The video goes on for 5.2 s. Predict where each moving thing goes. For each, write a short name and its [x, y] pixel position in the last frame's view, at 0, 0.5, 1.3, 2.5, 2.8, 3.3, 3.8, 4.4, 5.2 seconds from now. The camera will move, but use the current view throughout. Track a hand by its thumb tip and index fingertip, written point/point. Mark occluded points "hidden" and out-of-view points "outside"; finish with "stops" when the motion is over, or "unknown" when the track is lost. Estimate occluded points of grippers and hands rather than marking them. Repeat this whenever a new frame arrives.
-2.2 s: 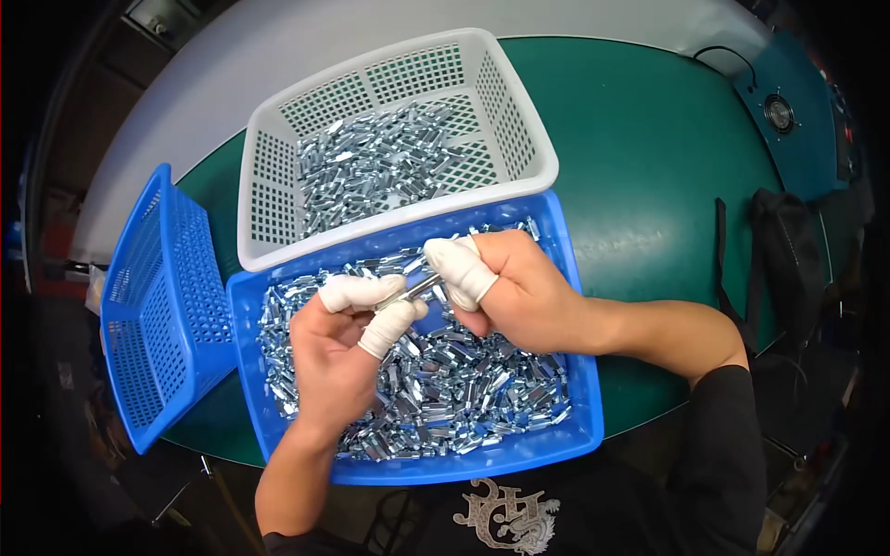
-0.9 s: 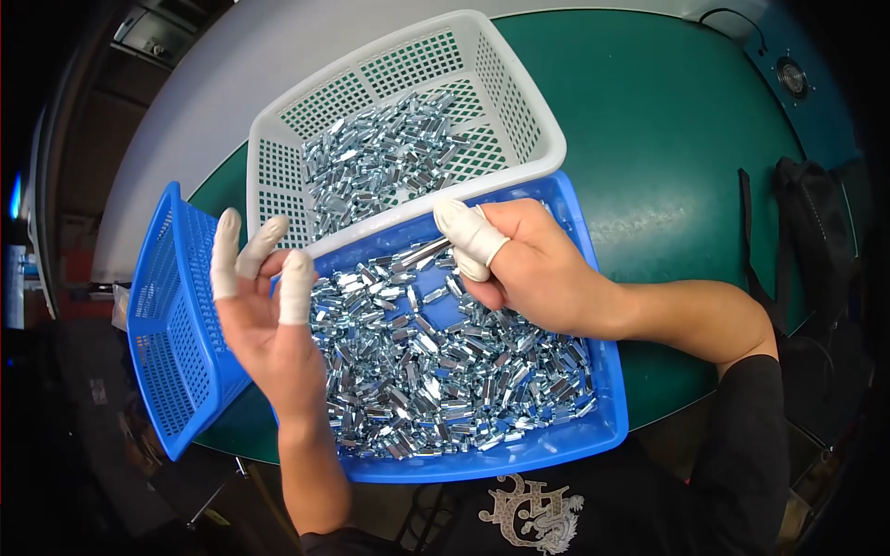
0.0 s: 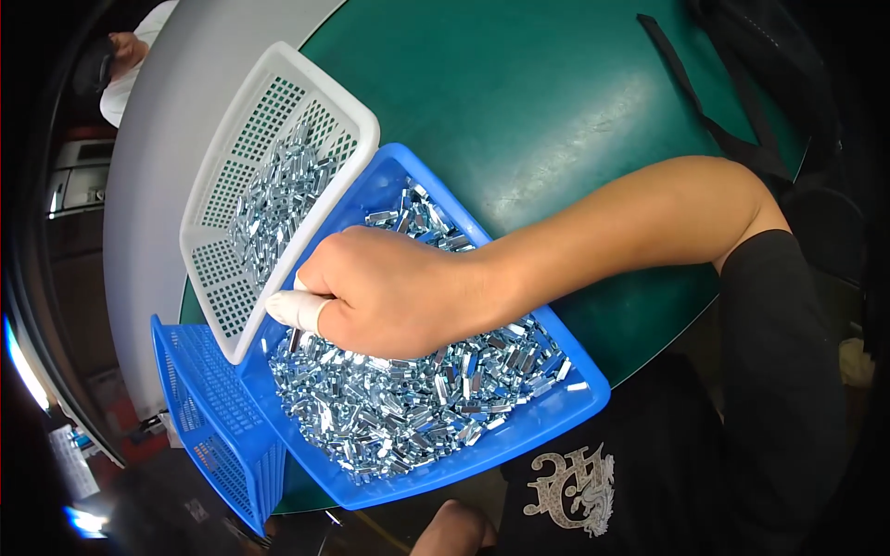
cylindrical steel thread gauge: [296, 334] [303, 319] [329, 282] [328, 292] [333, 295] [328, 295] [327, 306] [315, 290] [336, 298]
silver hex standoff: hidden hidden hidden hidden hidden hidden hidden [292, 323] [328, 323]
left hand: outside outside outside outside outside [249, 545]/outside [341, 398]/[311, 394] [306, 334]/[283, 304] [345, 334]/[292, 305]
right hand: [284, 309]/[354, 323] [290, 306]/[364, 325] [296, 258]/[374, 287] [297, 266]/[373, 294] [305, 275]/[380, 295] [304, 270]/[373, 296] [308, 284]/[376, 305] [302, 264]/[361, 300] [312, 279]/[376, 318]

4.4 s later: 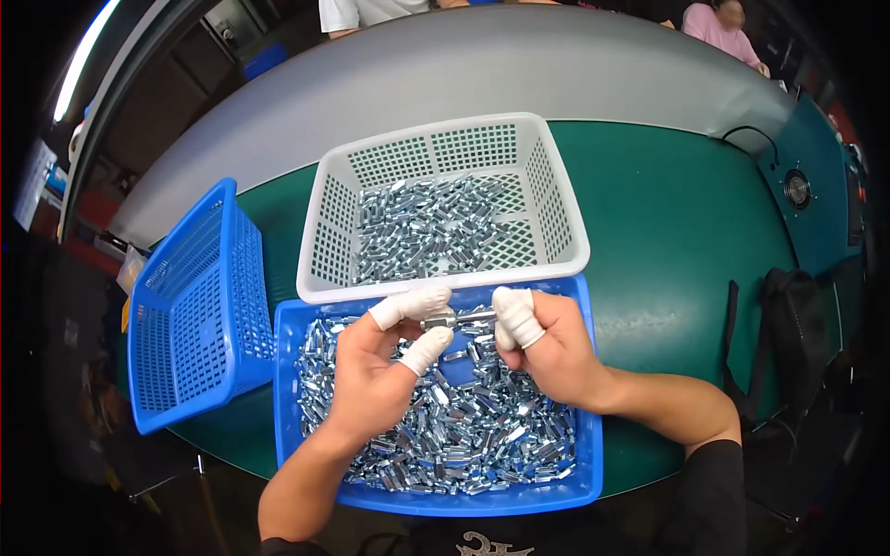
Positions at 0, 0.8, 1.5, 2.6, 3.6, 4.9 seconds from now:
cylindrical steel thread gauge: [485, 317] [490, 333] [492, 333] [483, 324] [480, 351] hidden
silver hex standoff: [438, 321] [463, 343] [466, 339] hidden hidden hidden
silver hex standoff: hidden hidden hidden [409, 333] [462, 359] hidden
left hand: [442, 337]/[444, 303] [476, 360]/[451, 310] [466, 351]/[455, 331] [413, 346]/[404, 333] [484, 372]/[468, 343] [400, 345]/[395, 332]
right hand: [502, 297]/[507, 347] [489, 309]/[504, 365] [491, 301]/[514, 367] [499, 293]/[514, 350] [481, 327]/[490, 376] unknown

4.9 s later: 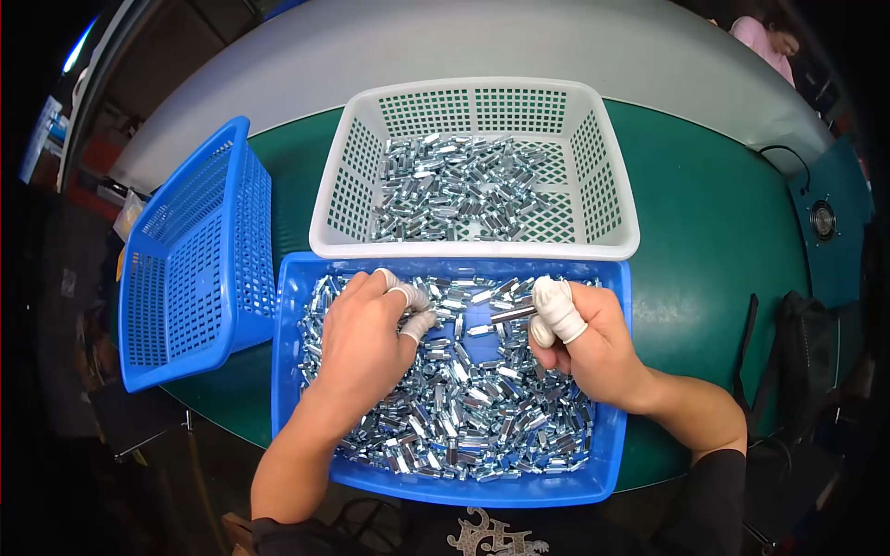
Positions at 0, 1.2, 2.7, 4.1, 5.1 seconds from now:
cylindrical steel thread gauge: hidden [503, 332] [521, 296] [518, 320] [524, 305]
left hand: [416, 316]/[413, 302] [499, 357]/[495, 327] [428, 300]/[421, 280] [498, 347]/[484, 299] [410, 252]/[397, 232]

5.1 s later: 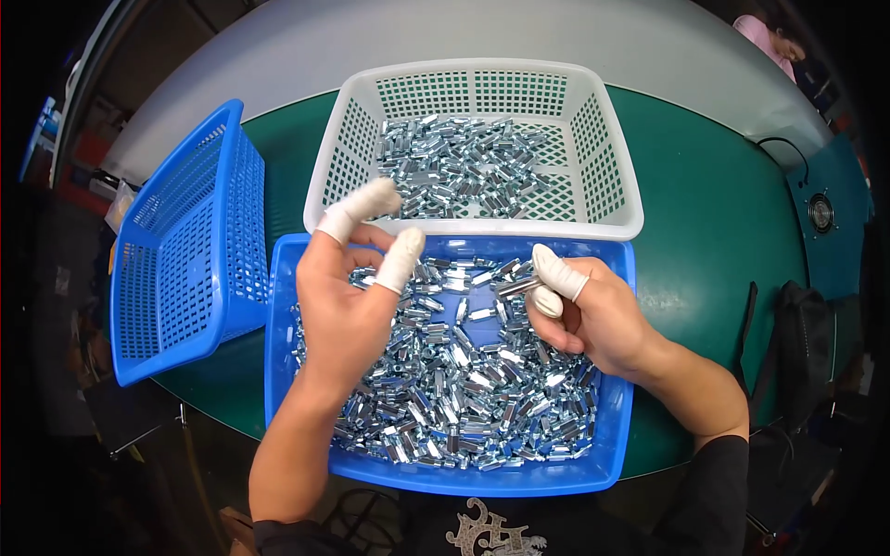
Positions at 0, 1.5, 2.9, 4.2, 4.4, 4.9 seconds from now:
cylindrical steel thread gauge: [528, 285] [508, 318] [524, 283] [514, 304] [517, 300] [525, 290]
silver hex standoff: hidden hidden hidden [487, 313] [493, 313] [510, 311]
left hand: [411, 229]/[397, 208] [484, 333]/[499, 317] [474, 335]/[470, 313] [493, 328]/[490, 305] [508, 332]/[509, 312] [498, 321]/[504, 290]
right hand: [544, 244]/[554, 315] [510, 289]/[542, 357] [540, 257]/[555, 316] [520, 281]/[539, 339] [515, 281]/[548, 353] [532, 261]/[539, 331]

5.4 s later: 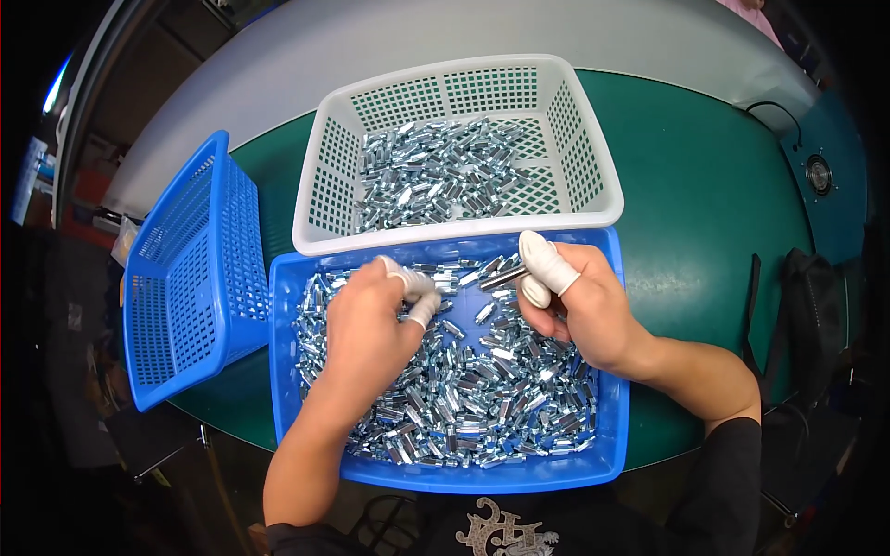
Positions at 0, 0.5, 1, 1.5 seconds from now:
cylindrical steel thread gauge: [512, 275] [504, 284] [504, 285] [500, 297]
left hand: [433, 302]/[428, 289] [456, 321]/[447, 315] [447, 302]/[451, 273] [470, 331]/[459, 308]
right hand: [534, 232]/[539, 306] [525, 245]/[537, 312] [516, 254]/[534, 317] [512, 277]/[531, 331]

